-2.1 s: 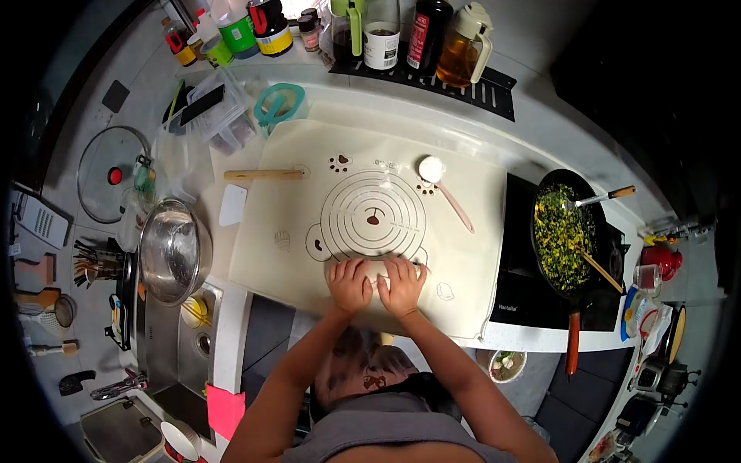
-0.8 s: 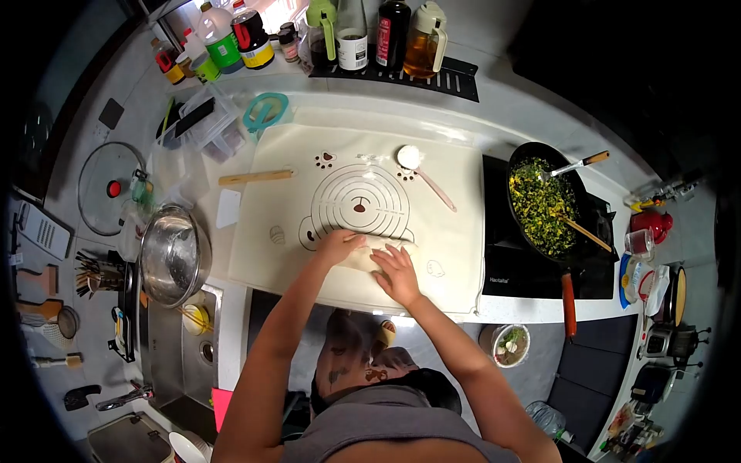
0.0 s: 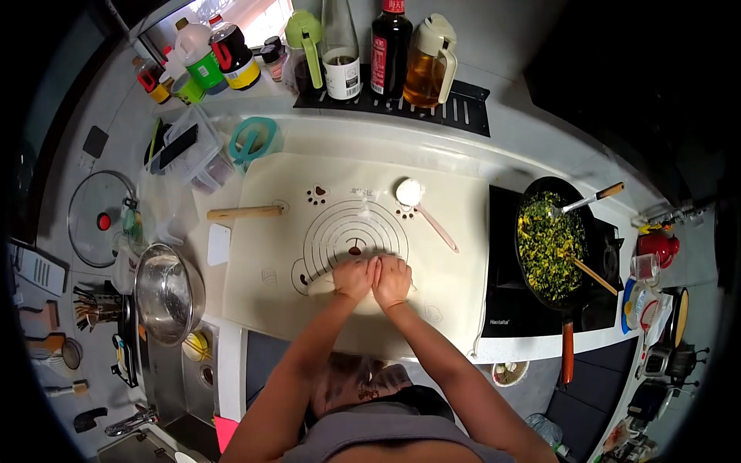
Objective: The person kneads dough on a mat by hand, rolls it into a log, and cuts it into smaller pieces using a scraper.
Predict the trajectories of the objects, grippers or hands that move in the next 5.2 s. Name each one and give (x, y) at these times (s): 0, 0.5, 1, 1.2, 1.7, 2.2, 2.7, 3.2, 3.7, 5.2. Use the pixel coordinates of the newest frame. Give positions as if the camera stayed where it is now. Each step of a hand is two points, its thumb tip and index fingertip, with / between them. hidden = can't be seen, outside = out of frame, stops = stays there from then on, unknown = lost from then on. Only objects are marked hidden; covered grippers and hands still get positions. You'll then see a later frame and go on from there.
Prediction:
large log of dough: (366, 278) (362, 295) (351, 282) (350, 266) (356, 298) (353, 298) (350, 298) (344, 309) (349, 290) (352, 288)
left hand: (374, 259)/(365, 269) (359, 255)/(357, 260) (346, 268)/(339, 274) (347, 247)/(339, 260) (350, 268)/(345, 278) (350, 288)/(347, 286) (342, 259)/(342, 265) (328, 302)/(326, 295) (335, 254)/(330, 249) (349, 279)/(344, 272)
right hand: (379, 261)/(380, 259) (365, 257)/(372, 263) (357, 265)/(360, 265) (353, 246)/(358, 248) (364, 265)/(367, 261) (354, 284)/(354, 279) (348, 274)/(354, 268) (331, 311)/(330, 302) (347, 253)/(345, 255) (356, 288)/(363, 279)

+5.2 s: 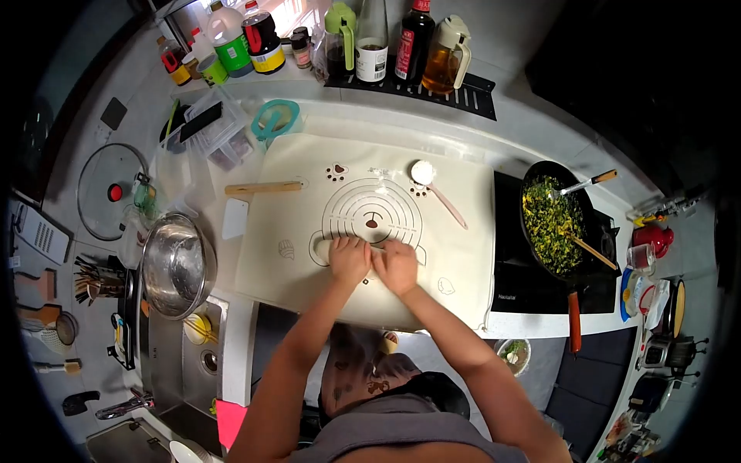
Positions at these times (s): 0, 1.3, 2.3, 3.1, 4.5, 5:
large log of dough: (370, 256) (362, 267) (372, 286) (370, 282) (363, 230) (366, 232)
left hand: (368, 247)/(362, 242) (346, 266)/(340, 253) (373, 277)/(367, 268) (351, 302)/(355, 269) (343, 246)/(329, 222) (248, 236)/(238, 228)
right hand: (376, 254)/(383, 246) (366, 277)/(372, 256) (375, 290)/(384, 270) (392, 296)/(393, 267) (362, 240)/(373, 215) (342, 250)/(345, 228)

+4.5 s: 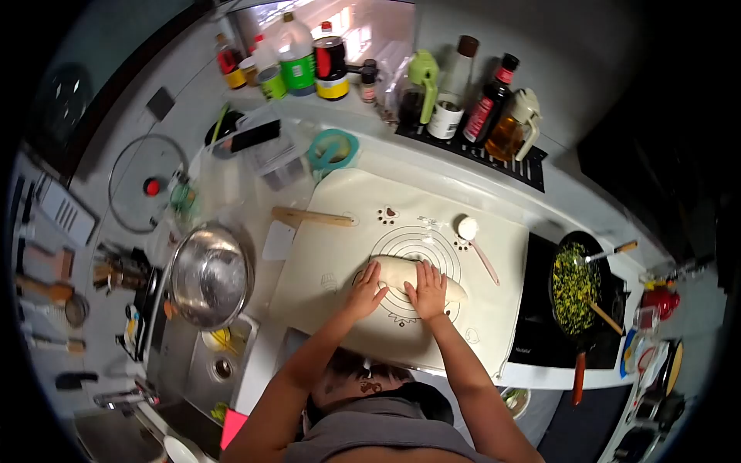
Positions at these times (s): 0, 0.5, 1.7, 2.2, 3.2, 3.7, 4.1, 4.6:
large log of dough: (408, 277) (413, 281) (411, 279) (404, 279) (388, 277) (398, 283) stops
white plastic dough scraper: (278, 241) (278, 239) (447, 307) (389, 268) (369, 268) (378, 268) stops
left hand: (387, 289)/(377, 264) (290, 261)/(280, 251) (403, 297)/(404, 292) (382, 272)/(378, 278) (379, 276)/(377, 285) (377, 280)/(376, 282) (378, 277)/(374, 278) (377, 278)/(374, 284)
right hand: (406, 286)/(420, 264) (388, 295)/(395, 275) (446, 307)/(446, 303) (397, 273)/(402, 269) (383, 279)/(387, 275) (383, 270)/(390, 267) (384, 274)/(388, 271) (380, 268)/(386, 262)

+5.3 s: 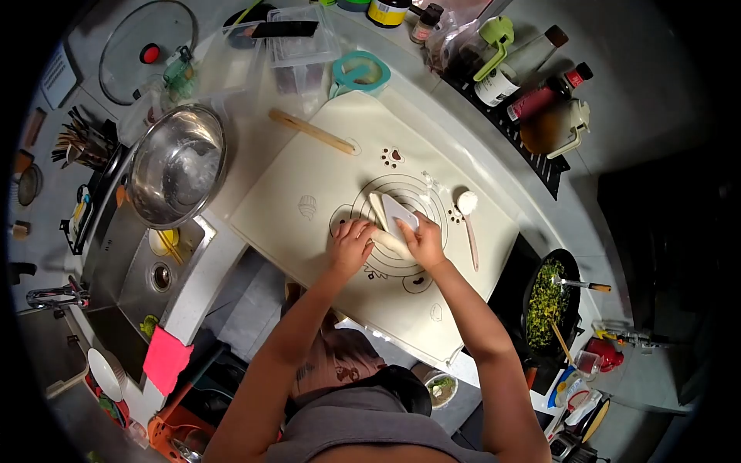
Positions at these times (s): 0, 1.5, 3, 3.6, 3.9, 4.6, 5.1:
thin strip of dough: (373, 237) (374, 248) (384, 250) (381, 254) (380, 251) (386, 258) (381, 270)
white plastic dough scraper: (398, 218) (388, 238) (426, 258) (430, 272) (400, 252) (462, 279) (474, 301)
left hand: (371, 245)/(375, 227) (371, 253)/(375, 243) (392, 265)/(400, 257) (383, 273)/(392, 262) (381, 273)/(392, 262) (381, 269)/(387, 260) (380, 281)/(391, 271)
right hand: (401, 221)/(407, 219) (395, 249)/(389, 239) (423, 268)/(418, 257) (419, 266)/(419, 264) (395, 254)/(390, 244) (448, 264)/(450, 259) (459, 284)/(478, 280)

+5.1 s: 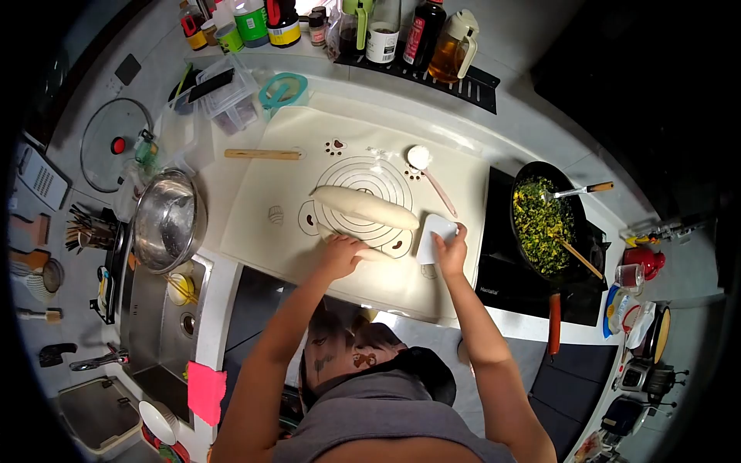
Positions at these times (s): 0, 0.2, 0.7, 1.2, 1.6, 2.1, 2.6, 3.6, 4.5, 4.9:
thin strip of dough: (355, 247) (358, 245) (353, 252) (350, 258) (358, 246) (356, 255) (354, 262) (355, 261) (365, 241) (364, 239)
white plastic dough scraper: (437, 238) (435, 247) (404, 230) stops
left hand: (358, 257)/(365, 244) (360, 252)/(366, 237) (354, 271)/(354, 244) (342, 290)/(344, 254) (347, 257)/(344, 223) (358, 275)/(362, 245) (349, 299)/(352, 258) (329, 277)/(330, 246) (367, 279)/(368, 238) (369, 266)/(368, 229)
right hand: (434, 234)/(453, 223) (434, 246)/(454, 229) (349, 259)/(360, 236) (347, 287)/(360, 263) (357, 255)/(377, 236) (349, 270)/(366, 249) (348, 287)/(364, 262) (361, 289)/(376, 265) (357, 256)/(377, 236) (364, 253)/(383, 233)

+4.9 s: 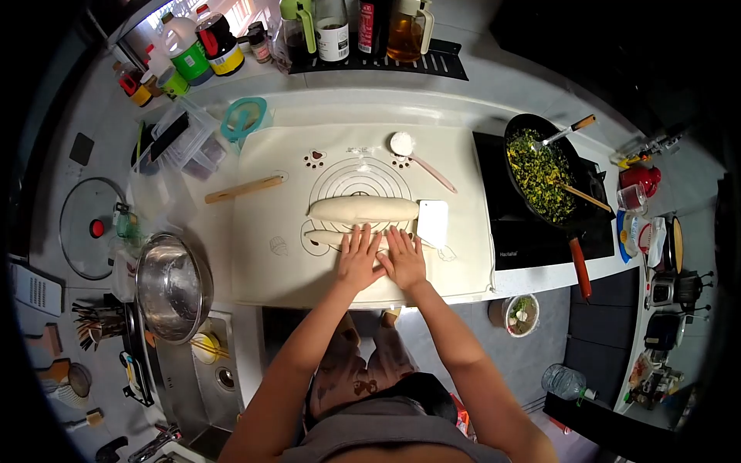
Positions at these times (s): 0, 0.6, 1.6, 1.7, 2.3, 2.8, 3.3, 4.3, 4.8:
large log of dough: (364, 210) (364, 210) (364, 204) (361, 194) (356, 205) (338, 195) (337, 193) (270, 191) (273, 197)
thin strip of dough: (370, 241) (371, 257) (369, 255) (369, 255) (369, 255) (369, 255) (369, 255) (369, 255) (371, 248)
white plastic dough scraper: (433, 223) (433, 223) (441, 215) (441, 215) (441, 215) (423, 214) (407, 216) (407, 210) (425, 201)
left hand: (387, 268)/(374, 232) (370, 289)/(361, 256) (354, 208)/(369, 194) (352, 197)/(367, 183) (355, 219)/(351, 190) (320, 198)/(336, 176) (329, 179)/(290, 186) (277, 191)/(276, 169) (367, 245)/(367, 222)
right hand: (378, 256)/(390, 231) (390, 283)/(396, 256) (432, 227)/(453, 204) (432, 227)/(453, 204) (433, 218)/(454, 212) (426, 212)/(428, 209) (417, 222)/(421, 223) (409, 217)/(415, 214) (358, 246)/(371, 223)

